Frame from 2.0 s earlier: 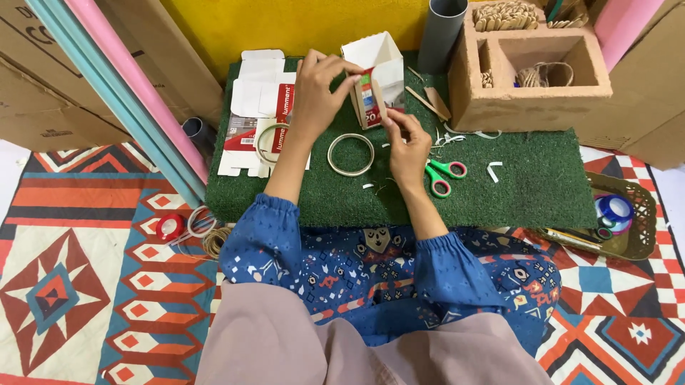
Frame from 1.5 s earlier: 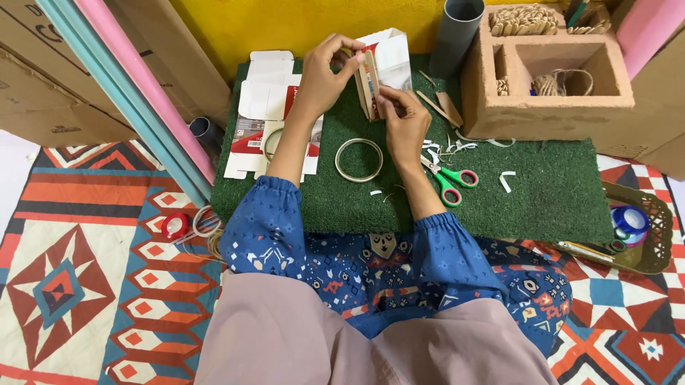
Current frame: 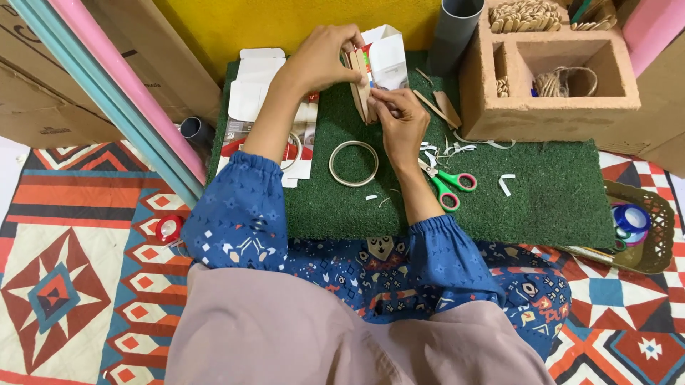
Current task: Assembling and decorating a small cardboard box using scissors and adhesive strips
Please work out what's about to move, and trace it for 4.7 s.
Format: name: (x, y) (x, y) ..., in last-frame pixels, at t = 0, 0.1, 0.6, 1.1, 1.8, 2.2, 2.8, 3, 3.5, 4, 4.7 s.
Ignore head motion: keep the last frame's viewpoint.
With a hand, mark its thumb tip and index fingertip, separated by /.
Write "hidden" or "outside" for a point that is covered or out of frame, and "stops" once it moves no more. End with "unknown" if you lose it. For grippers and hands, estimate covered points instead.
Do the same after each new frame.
left hand: (359, 83)/(359, 51) (359, 87)/(353, 59) (358, 90)/(353, 67) (358, 90)/(350, 62) (357, 96)/(355, 55) (359, 92)/(359, 51) (364, 78)/(364, 40) (363, 74)/(364, 46) (363, 55)/(365, 48) (364, 90)/(358, 58) (360, 51)/(349, 73)
right hand: (371, 101)/(373, 89) (372, 100)/(373, 88) (369, 98)/(370, 87) (368, 103)/(369, 90) (367, 102)/(372, 91) (352, 105)/(394, 74) (360, 110)/(408, 67) (359, 113)/(405, 69) (359, 114)/(406, 72) (357, 116)/(406, 73) (352, 112)/(390, 73)

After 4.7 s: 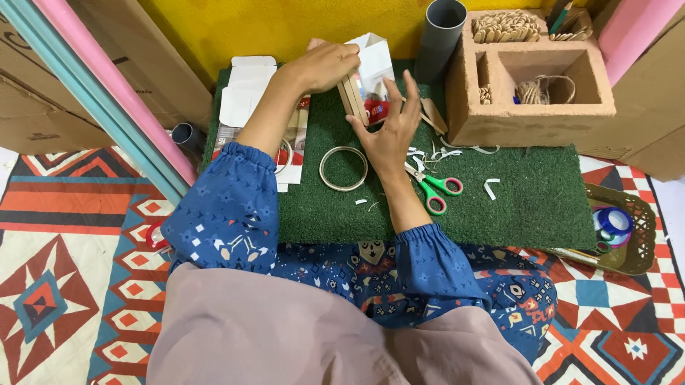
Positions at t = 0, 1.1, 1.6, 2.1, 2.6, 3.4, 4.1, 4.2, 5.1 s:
small red and white cardboard box: (367, 81) (370, 78) (369, 84) (360, 83) (365, 102) (366, 96) stops
green-handled scissors: (431, 187) (431, 187) (431, 187) (431, 187) (431, 187) (431, 185) (449, 171) (449, 171) (384, 187)
thin white tape roll: (344, 168) (344, 168) (344, 168) (344, 168) (344, 168) (344, 164) (352, 161) (356, 161) (348, 167)
wooden craft stick: (356, 91) (355, 91) (356, 93) (345, 80) (350, 92) (350, 84) stops
left hand: (355, 56)/(344, 77) (356, 59)/(349, 78) (366, 53)/(351, 65) (324, 78)/(324, 66) (347, 105)/(346, 101) (354, 189)/(363, 179) (359, 174)/(364, 169) (356, 171)/(362, 165) (343, 172)/(350, 163)
right hand: (347, 116)/(384, 78) (351, 104)/(358, 87) (397, 102)/(402, 81) (390, 100)/(387, 87) (398, 105)/(389, 95) (440, 197)/(446, 184) (462, 194)/(463, 168) (456, 195)/(461, 164) (398, 211)/(396, 173)

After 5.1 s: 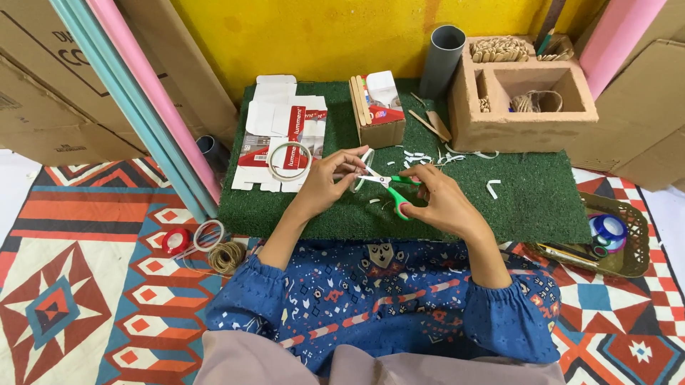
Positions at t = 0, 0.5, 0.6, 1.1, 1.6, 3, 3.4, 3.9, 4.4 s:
green-handled scissors: (393, 187) (388, 183) (387, 182) (384, 185) (387, 186) (444, 186) stops
left hand: (357, 173)/(364, 165) (351, 176)/(360, 167) (351, 177)/(359, 168) (351, 178)/(360, 169) (356, 179)/(364, 168) (345, 163)/(385, 156) (385, 176)/(392, 158) (473, 51)/(474, 45) (481, 37)/(475, 37)
right hand: (406, 208)/(403, 175) (403, 202)/(396, 174) (405, 200)/(395, 174) (401, 197)/(390, 181) (404, 202)/(396, 179) (384, 168)/(382, 164) (427, 165)/(425, 164) (507, 105)/(511, 91) (508, 100)/(514, 87)

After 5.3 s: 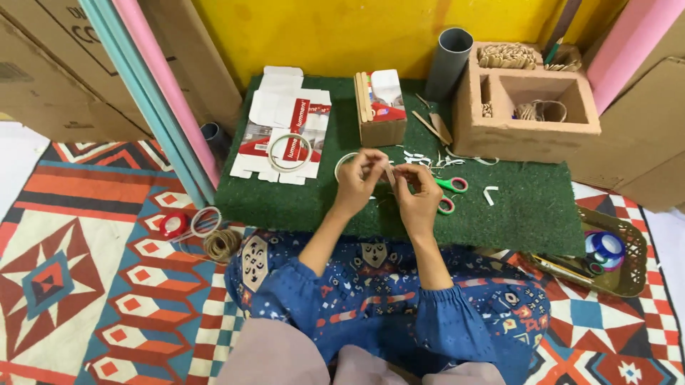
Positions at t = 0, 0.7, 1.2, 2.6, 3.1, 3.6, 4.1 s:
wooden craft stick: (391, 175) (380, 165) (387, 170) (386, 171) (379, 164) (371, 148) (373, 149)
left hand: (384, 161)/(384, 159) (377, 164)/(379, 160) (382, 167)/(386, 165) (385, 171)/(388, 168) (382, 166)/(383, 162) (369, 146)/(371, 142) (374, 148)/(373, 145)
right hand: (398, 175)/(395, 169) (391, 178)/(386, 175) (395, 170)/(388, 172) (396, 170)/(393, 167) (395, 169)/(393, 170) (388, 147)/(391, 149) (384, 146)/(388, 149)

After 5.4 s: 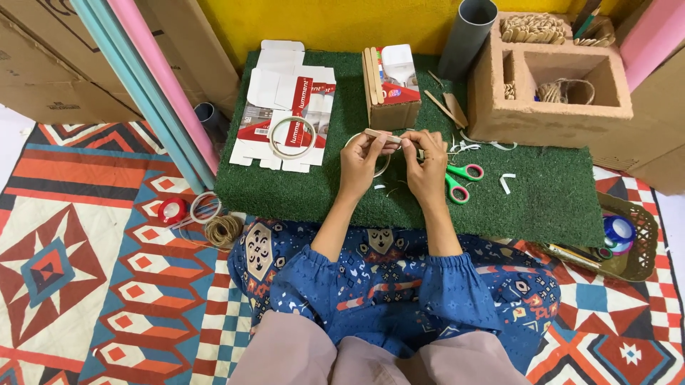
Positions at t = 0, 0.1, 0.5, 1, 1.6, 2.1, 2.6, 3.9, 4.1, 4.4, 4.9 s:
wooden craft stick: (385, 136) (385, 135) (388, 137) (390, 140) (390, 141) (385, 137) (383, 135) (403, 153) stops
left hand: (381, 135)/(389, 133) (380, 134)/(387, 133) (388, 138)/(391, 139) (391, 142)/(393, 145) (389, 141)/(389, 147) (380, 136)/(385, 138) (384, 142)/(377, 123) (390, 155)/(384, 155) (384, 152)/(384, 153) stops
right hand: (403, 139)/(399, 139) (410, 137)/(401, 135) (397, 139)/(396, 132) (402, 141)/(399, 138) (396, 142)/(398, 141) (408, 138)/(410, 128) (398, 145)/(397, 145) (395, 152)/(392, 153) stops

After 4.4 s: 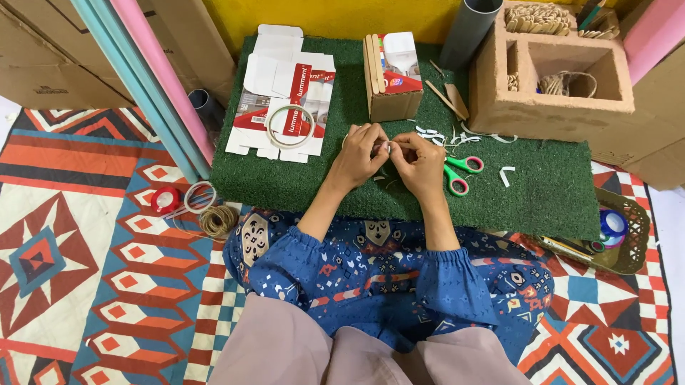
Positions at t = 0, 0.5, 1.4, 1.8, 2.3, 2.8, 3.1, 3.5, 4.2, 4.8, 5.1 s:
wooden craft stick: (379, 63) (379, 63) (379, 63) (379, 63) (379, 63) (379, 63) (379, 63) (379, 63) (379, 63) (376, 81) (376, 83)
wooden craft stick: (402, 144) (403, 146) (376, 119) (377, 121) (377, 120) (376, 122) (388, 116) (373, 120) (410, 60) (387, 75) (386, 77)
left hand: (388, 144)/(384, 145) (384, 145)/(384, 144) (387, 132)/(384, 133) (382, 134)/(379, 135) (385, 132)/(383, 133) (382, 135)/(380, 135) (378, 132)/(378, 130) (374, 120)/(376, 133) (373, 31)/(364, 9) (379, 57)/(383, 39) (385, 63)/(383, 42)
right hand: (392, 144)/(391, 143) (393, 145)/(392, 144) (394, 139)/(389, 128) (395, 139)/(389, 130) (396, 139)/(389, 127) (394, 139)/(388, 128) (404, 134)/(397, 125) (394, 139)/(387, 129) (415, 82)/(413, 81) (394, 89)/(393, 93) (393, 92)/(393, 95)

